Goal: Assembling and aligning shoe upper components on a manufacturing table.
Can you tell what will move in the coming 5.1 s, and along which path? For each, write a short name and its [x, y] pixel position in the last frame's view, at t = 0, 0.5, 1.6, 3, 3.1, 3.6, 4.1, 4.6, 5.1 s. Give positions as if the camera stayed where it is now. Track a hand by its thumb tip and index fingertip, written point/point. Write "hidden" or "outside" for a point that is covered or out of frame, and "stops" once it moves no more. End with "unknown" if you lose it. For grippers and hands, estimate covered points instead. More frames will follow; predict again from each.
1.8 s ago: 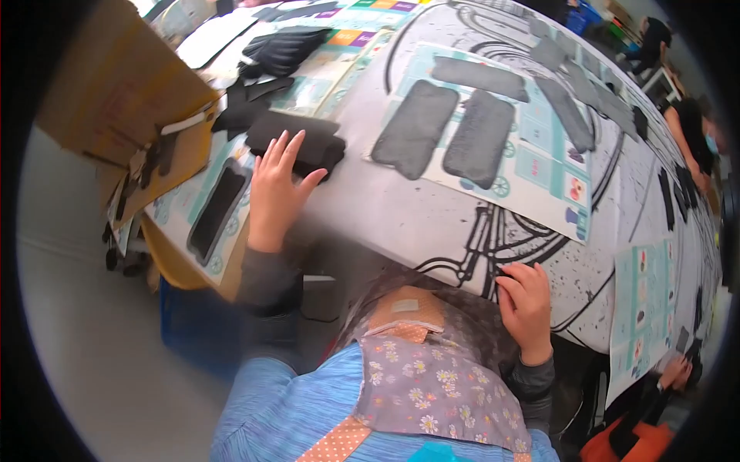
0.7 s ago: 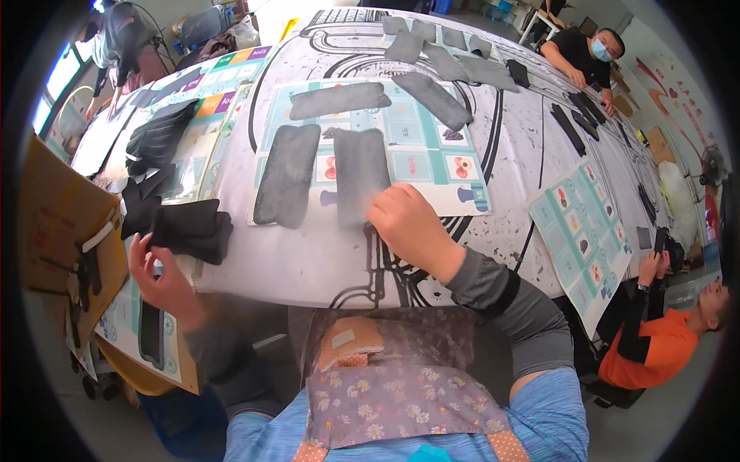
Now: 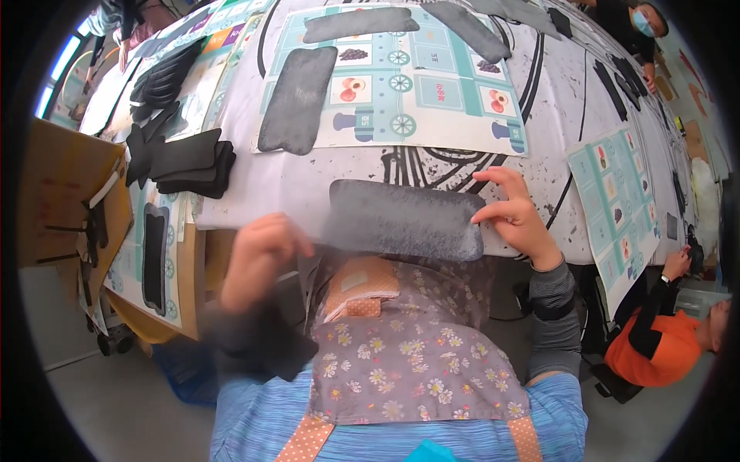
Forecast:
gray glue-coated shoe panel: [405, 219] [408, 217] [359, 240] [413, 187] stops
black foam insert: [277, 344] [288, 341] [281, 313] [356, 285] [364, 285] [439, 219] [423, 208] stops
left hand: [288, 260]/[275, 263] [311, 272]/[306, 271] [278, 235]/[285, 234] [294, 241]/[299, 240] [305, 254]/[297, 253] [367, 225]/[352, 238] [360, 209]/[344, 223] stops
right hand: [493, 217]/[478, 219] [496, 210]/[481, 210] [456, 285]/[460, 281] [412, 306]/[409, 273] [432, 307]/[436, 295] [506, 209]/[515, 212] [486, 191]/[501, 200] stops

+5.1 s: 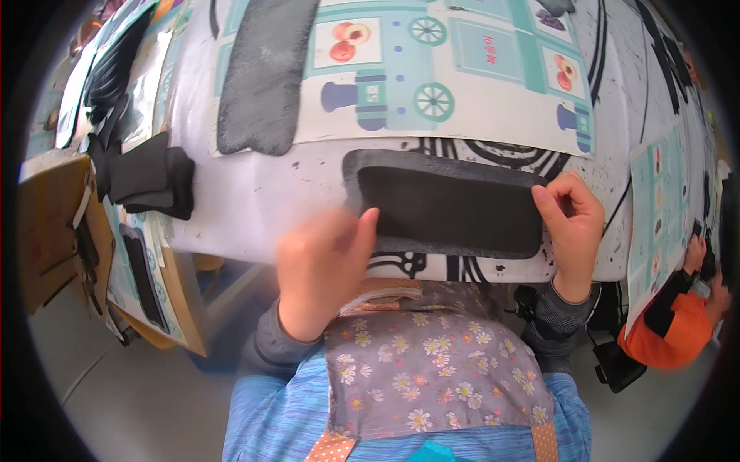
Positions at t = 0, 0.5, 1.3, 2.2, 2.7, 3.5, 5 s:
black foam insert: [451, 210] [430, 204] [428, 200] [451, 193] [445, 192] [423, 201] [430, 201]
left hand: [368, 215]/[348, 233] [345, 212]/[329, 232] [347, 213]/[331, 229] [334, 213]/[343, 234] [342, 208]/[346, 215] [304, 200]/[296, 180] [329, 226]/[334, 183]
right hand: [531, 189]/[547, 205] [516, 185]/[529, 195] [516, 181]/[528, 191] [387, 249]/[405, 227] [421, 207]/[440, 212] [416, 240]/[425, 224] [407, 241]/[389, 199]

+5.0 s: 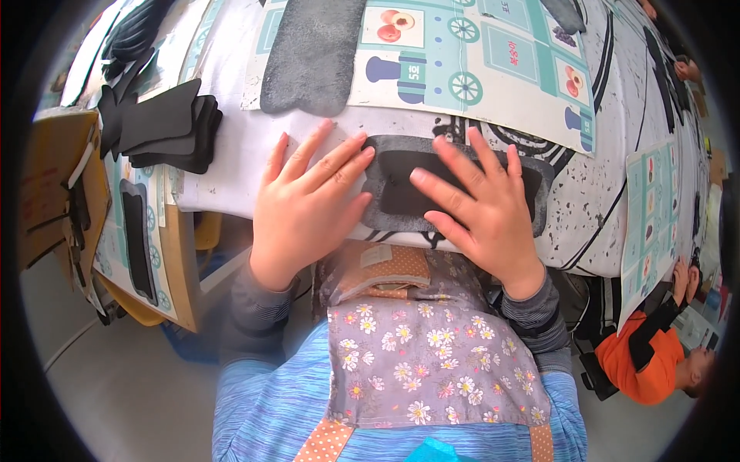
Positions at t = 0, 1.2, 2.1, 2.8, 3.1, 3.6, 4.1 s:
black foam insert: [445, 185] [445, 185] [460, 178] [511, 161] [452, 189] [416, 201] [420, 192]
left hand: [356, 193]/[369, 151] [393, 241]/[412, 211] [360, 208]/[363, 160] [356, 219]/[362, 169] [332, 220]/[329, 208] [327, 224]/[325, 193] [334, 225]/[323, 187]
right hand: [431, 216]/[421, 171] [402, 240]/[417, 165] [386, 198]/[401, 180] [548, 173]/[541, 168] [427, 235]/[445, 227] [406, 239]/[401, 235] [407, 236]/[377, 221]

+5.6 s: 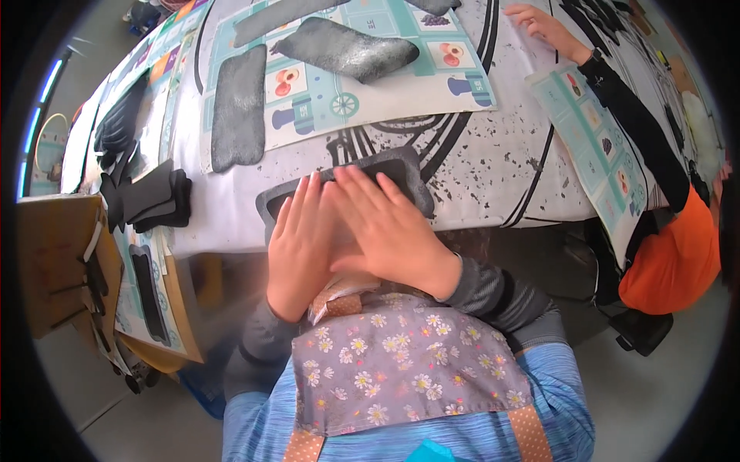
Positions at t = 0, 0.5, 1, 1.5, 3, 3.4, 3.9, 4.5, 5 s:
gray glue-coated shoe panel: [345, 191] [345, 191] [345, 191] [345, 191] [345, 191] [339, 240] [142, 294] [149, 283] [147, 296]
black foam insert: [342, 196] [342, 196] [342, 196] [342, 196] [342, 196] [331, 240] [138, 296] [147, 287] [145, 297]
left hand: [341, 238]/[323, 183] [341, 244]/[309, 185] [333, 240]/[301, 186] [313, 244]/[290, 189] [354, 265]/[372, 241] [304, 264]/[310, 243] [145, 331]/[131, 315] [164, 316]/[151, 306] [167, 187]/[141, 182]
right hand: [336, 267]/[339, 181] [358, 226]/[379, 155] [347, 249]/[361, 179] [465, 161]/[482, 129] [405, 239]/[419, 173] [413, 258]/[419, 202] [436, 197]/[435, 174] [437, 197]/[436, 183] [402, 175]/[398, 157]

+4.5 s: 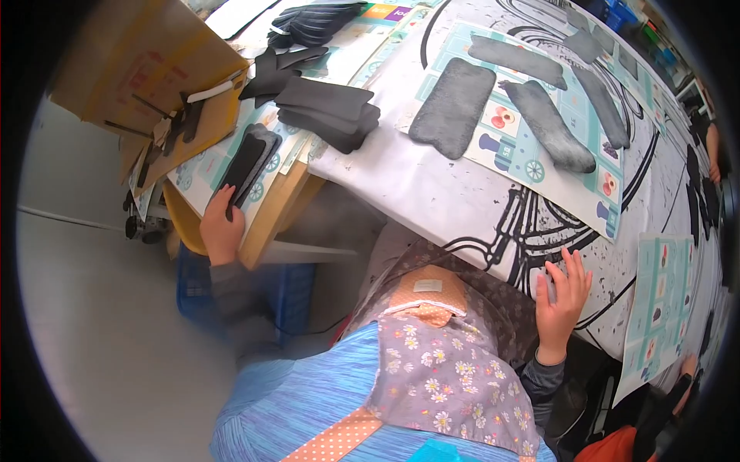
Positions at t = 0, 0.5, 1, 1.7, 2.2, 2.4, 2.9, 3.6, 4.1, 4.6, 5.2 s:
black foam insert: [324, 98] [324, 98] [325, 94] [473, 263] [513, 254] [519, 245] [501, 275] [508, 216] stops
teal train poster holding gray panels: [526, 121] [526, 121] [526, 121] [522, 125] [508, 122] [509, 118] [514, 116] [628, 161] [673, 197] [686, 209] [658, 227]
teal picture poster: [657, 306] [657, 306] [657, 306] [657, 306] [657, 306] [657, 306] [657, 306] [676, 342] [621, 337] [498, 38] [318, 6]
gray glue-coated shoe panel: [452, 109] [452, 109] [452, 109] [452, 109] [452, 109] [452, 109] [439, 84] [556, 64] [618, 88] [640, 100] [608, 127]
left hand: [235, 205]/[231, 187] [352, 110]/[329, 86] [353, 106]/[333, 97] [425, 204]/[448, 212] [477, 200]/[497, 208] [474, 196]/[494, 205] [469, 211]/[483, 209] [608, 233]/[629, 221] [618, 205]/[628, 184] [322, 72]/[315, 58] [255, 87]/[255, 79]
right hand: [542, 278]/[548, 268] [537, 247]/[544, 233] [555, 160]/[565, 154] [607, 171]/[622, 169] [597, 179]/[590, 198] [595, 176]/[601, 186] [596, 187]/[588, 171] [667, 328]/[671, 307] [652, 375]/[665, 362] [650, 377]/[659, 370] [649, 381]/[657, 364]

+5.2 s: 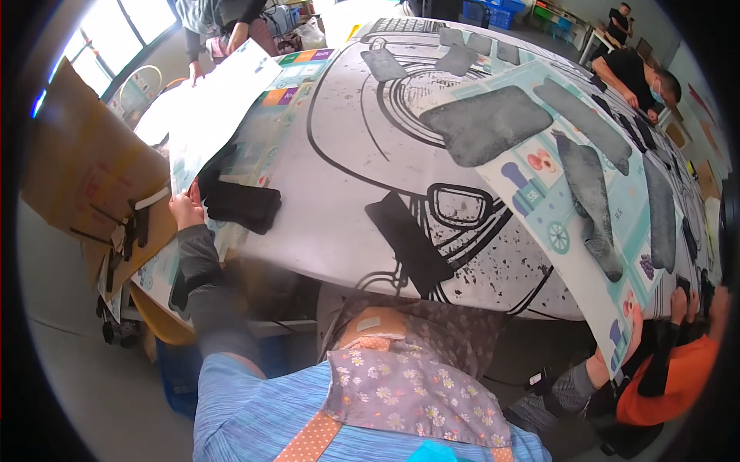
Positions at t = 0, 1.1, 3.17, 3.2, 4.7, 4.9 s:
black foam insert: [409, 243] [409, 243] [409, 243] [409, 243] [536, 309] [503, 272]
teal train poster holding gray panels: [567, 185] [557, 204] stops
teal picture poster: [217, 110] [269, 119] stops
gray glue-coated shoe panel: [488, 124] [506, 184] [461, 239] [460, 238] [437, 273] [436, 273]
left hand: [186, 189]/[185, 180] [203, 188]/[203, 176] [432, 262]/[433, 262] [430, 256]/[431, 257] [359, 263]/[357, 261] [352, 260]/[354, 257]
right hand: [633, 319]/[634, 300] [644, 285]/[645, 285] [443, 284]/[454, 275] [443, 285]/[457, 274] [520, 350]/[535, 322] [499, 313]/[516, 276]

